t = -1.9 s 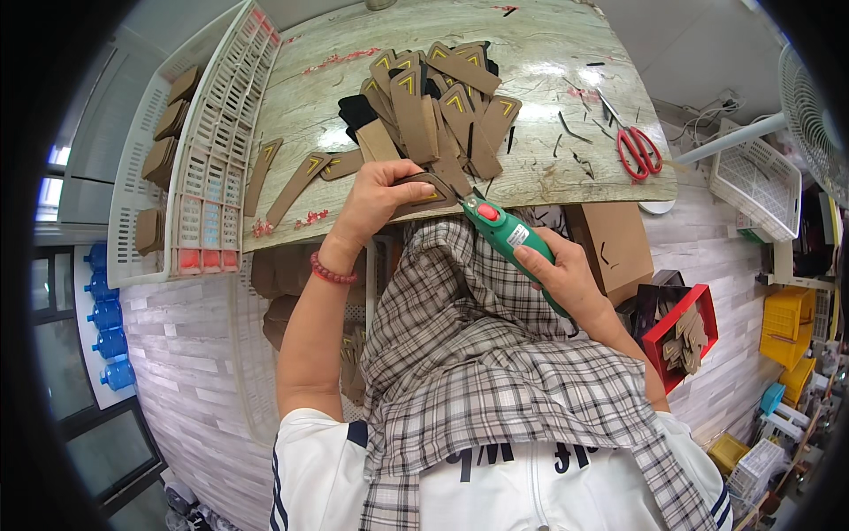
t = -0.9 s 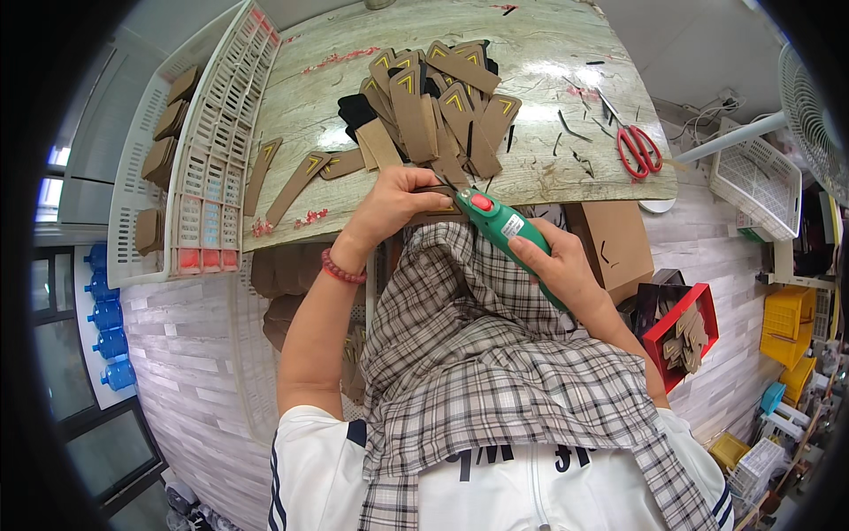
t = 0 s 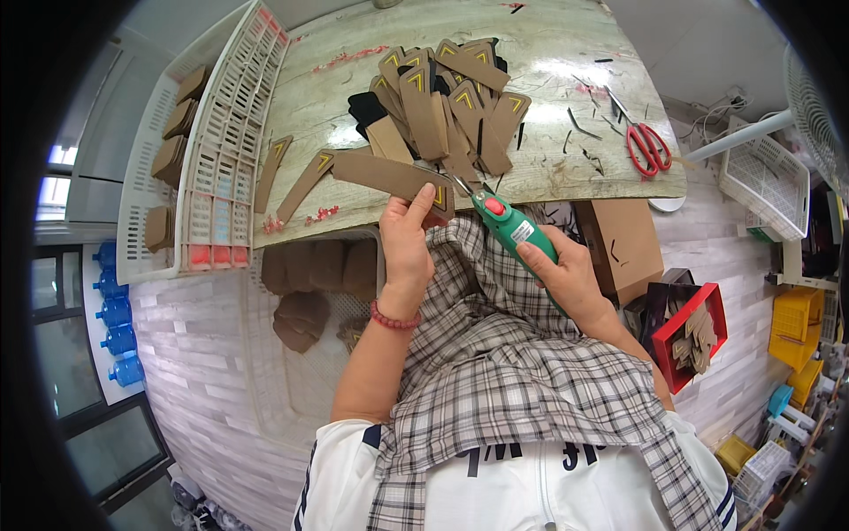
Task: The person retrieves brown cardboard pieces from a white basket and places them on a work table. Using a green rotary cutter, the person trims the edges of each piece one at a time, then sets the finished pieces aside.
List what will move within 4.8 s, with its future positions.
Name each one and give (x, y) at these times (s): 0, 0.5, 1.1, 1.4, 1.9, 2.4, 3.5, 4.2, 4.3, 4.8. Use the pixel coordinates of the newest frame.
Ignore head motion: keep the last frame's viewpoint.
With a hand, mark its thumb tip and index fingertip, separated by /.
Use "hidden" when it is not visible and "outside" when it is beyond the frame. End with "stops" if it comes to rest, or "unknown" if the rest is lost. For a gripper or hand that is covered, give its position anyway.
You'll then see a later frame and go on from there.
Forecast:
green electric cutter: (519, 235) (519, 235) (519, 232) (519, 229) (512, 232) (513, 231) (513, 221) (527, 218) stops
brown strip with yellow chevron: (391, 177) (406, 171) (428, 175) (396, 185) (395, 189) (405, 192) (274, 173) stops
brown strip with yellow chevron: (385, 135) (385, 135) (385, 135) (385, 135) (385, 135) (385, 135) (375, 130) (464, 173) (467, 175) (477, 177)
left hand: (426, 187)/(433, 185) (438, 187)/(442, 184) (463, 207)/(470, 203) (438, 191)/(433, 182) (435, 180)/(429, 175) (446, 186)/(444, 183) (366, 118)/(357, 123) (436, 155)/(431, 152) (440, 152)/(436, 155) (454, 158)/(448, 159)
right hand: (520, 250)/(524, 240) (520, 251)/(523, 239) (521, 248)/(523, 234) (519, 243)/(523, 233) (511, 246)/(518, 237) (513, 244)/(519, 236) (518, 236)/(524, 232) (527, 228)/(529, 227) stops

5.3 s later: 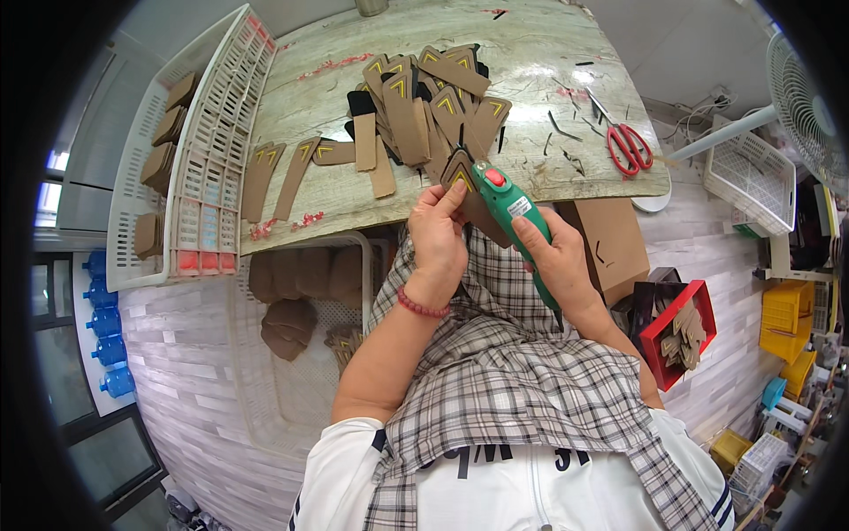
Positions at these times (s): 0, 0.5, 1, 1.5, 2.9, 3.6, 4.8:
green electric cutter: (513, 211) (514, 215) (511, 219) (502, 232) (493, 221) (493, 211) (525, 206)
brown strip with yellow chevron: (478, 203) (449, 209) (424, 202) (401, 198) (268, 194) stops
brown strip with yellow chevron: (363, 134) (363, 134) (363, 134) (363, 134) (371, 136) (410, 177) (489, 205)
left hand: (455, 182)/(454, 186) (439, 180)/(444, 179) (425, 178)/(428, 176) (411, 181)/(413, 181) (365, 118)/(344, 118) (390, 154)/(384, 143) (466, 179)/(466, 178)
right hand: (515, 222)/(516, 221) (517, 224)/(516, 223) (515, 231)/(513, 229) (506, 245)/(505, 236) (496, 231)/(499, 227) (495, 226)/(500, 220) (526, 216)/(524, 212)

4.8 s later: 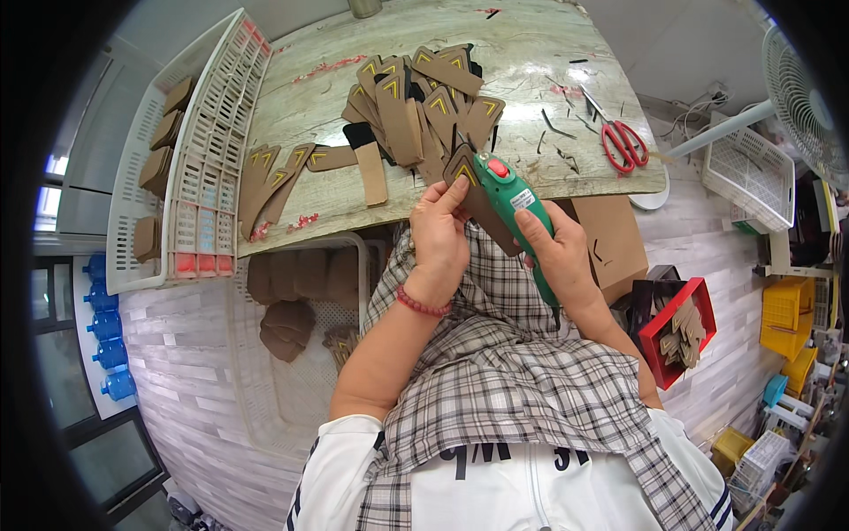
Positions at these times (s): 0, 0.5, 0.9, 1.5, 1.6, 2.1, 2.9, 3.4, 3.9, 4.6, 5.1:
green electric cutter: (517, 204) (519, 210) (512, 216) (502, 233) (500, 235) (494, 233) (481, 235) (483, 234) (484, 231) (481, 227) (484, 224)
brown strip with yellow chevron: (482, 204) (440, 202) (423, 195) (404, 198) (404, 202) (413, 215) (372, 183) (374, 175) (386, 177) (264, 175) (264, 175)
brown strip with yellow chevron: (369, 166) (369, 166) (369, 166) (369, 166) (369, 166) (369, 166) (369, 166) (369, 166) (369, 166) (369, 166) (326, 141)
left hand: (458, 179)/(459, 177) (434, 172)/(438, 167) (425, 174)/(430, 167) (411, 184)/(411, 181) (412, 187)/(411, 185) (429, 205)/(427, 207) (399, 205)/(401, 197) (405, 191)/(408, 185) (421, 201)/(425, 194) (350, 158)/(329, 163) (343, 149)/(344, 149)
right hand: (518, 214)/(517, 211) (521, 220)/(518, 222) (516, 226)/(514, 227) (506, 245)/(507, 236) (503, 247)/(504, 237) (497, 246)/(498, 236) (482, 248)/(490, 241) (485, 245)/(492, 242) (487, 244)/(492, 240) (482, 239)/(486, 233) (486, 235)/(491, 232)

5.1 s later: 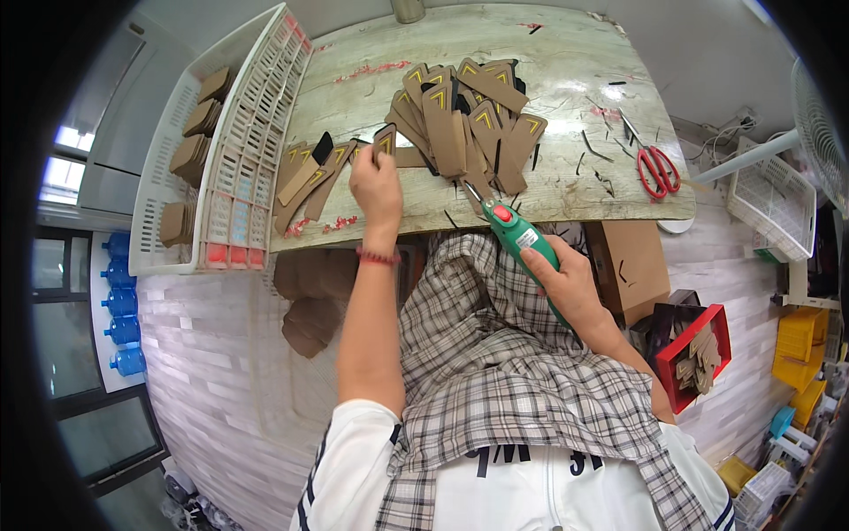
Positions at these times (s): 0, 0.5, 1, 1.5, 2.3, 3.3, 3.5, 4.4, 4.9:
green electric cutter: (523, 240) (538, 232) (550, 228) (556, 229) (548, 234) (530, 247) (523, 244) stops
brown strip with yellow chevron: (385, 149) (490, 195) (512, 204) (505, 223) (469, 209) (446, 215) (446, 221) (314, 179) (314, 179)
brown strip with yellow chevron: (409, 157) (409, 157) (409, 157) (409, 157) (409, 157) (409, 157) (409, 157) (376, 169) (404, 214)
left hand: (386, 153)/(386, 153) (465, 172)/(460, 167) (493, 187)/(493, 184) (491, 198)/(496, 195) (468, 188)/(474, 181) (458, 206)/(457, 208) (462, 216)/(459, 216) (385, 185)/(380, 172) (399, 184)/(382, 173)
right hand: (525, 252)/(528, 248) (541, 246)/(542, 242) (552, 238)/(551, 237) (557, 238)/(554, 238) (551, 243)/(548, 243) (534, 260)/(534, 253) (526, 255)/(528, 250) (533, 251)/(535, 249) (526, 253)/(528, 250)

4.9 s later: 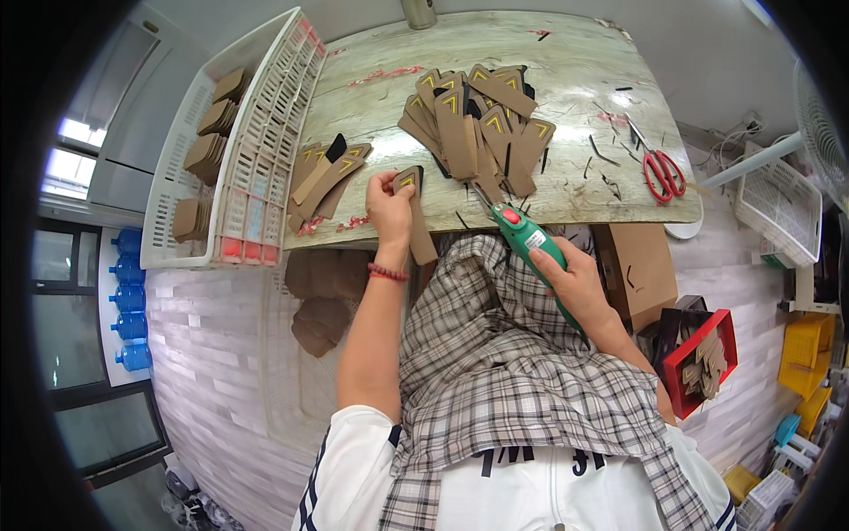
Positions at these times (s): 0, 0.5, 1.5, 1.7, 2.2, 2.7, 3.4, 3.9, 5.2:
green electric cutter: (531, 242) (548, 238) (563, 231) (564, 230) (563, 235) (564, 236) (557, 247) (550, 250) (547, 226)
brown strip with yellow chevron: (417, 215) (482, 198) (528, 218) (530, 231) (494, 217) (480, 210) (466, 201) (466, 214) (342, 189)
left hand: (412, 186)/(395, 175) (459, 171)/(454, 169) (506, 192)/(507, 190) (508, 200)/(509, 196) (488, 190)/(490, 182) (484, 186)/(489, 182) (474, 187)/(475, 187) (478, 202)/(477, 203) (447, 121)/(434, 122)
right hand: (535, 254)/(537, 251) (550, 251)/(550, 247) (563, 240)/(561, 239) (564, 238)/(562, 240) (563, 244)/(561, 245) (566, 247)/(562, 245) (560, 258)/(561, 259) (554, 260)/(555, 258) (551, 237)/(552, 237)

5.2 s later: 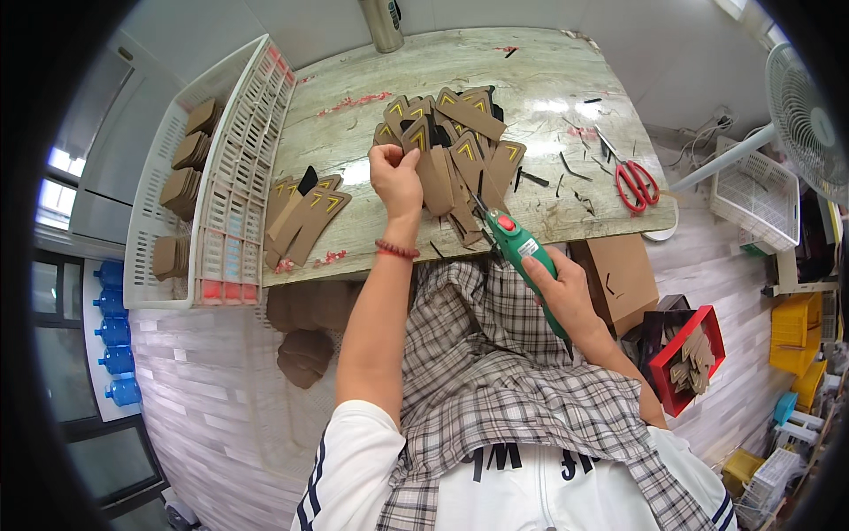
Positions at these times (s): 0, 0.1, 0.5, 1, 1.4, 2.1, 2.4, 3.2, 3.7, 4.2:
green electric cutter: (521, 250) (521, 248) (528, 248) (537, 248) (543, 245) (543, 250) (542, 253) (526, 271) (513, 267) (511, 264)
brown strip with yellow chevron: (430, 170) (433, 181) (471, 210) (491, 217) (508, 238) (470, 240) (458, 236) (442, 238) (442, 251) (339, 219)
left hand: (416, 150)/(402, 151) (420, 157)/(408, 155) (450, 188)/(441, 186) (474, 199)/(466, 196) (490, 216)/(488, 213) (466, 213)/(470, 206) (459, 211)/(465, 206) (452, 227)/(447, 226) (456, 239)/(451, 239) (338, 236)/(338, 229)
right hand: (526, 262)/(527, 260) (525, 260)/(527, 259) (533, 257)/(532, 260) (541, 257)/(537, 255) (544, 254)/(541, 255) (547, 260)/(542, 261) (545, 262)/(541, 264) (530, 282)/(533, 282) (516, 278)/(519, 275) (514, 275)/(515, 268)

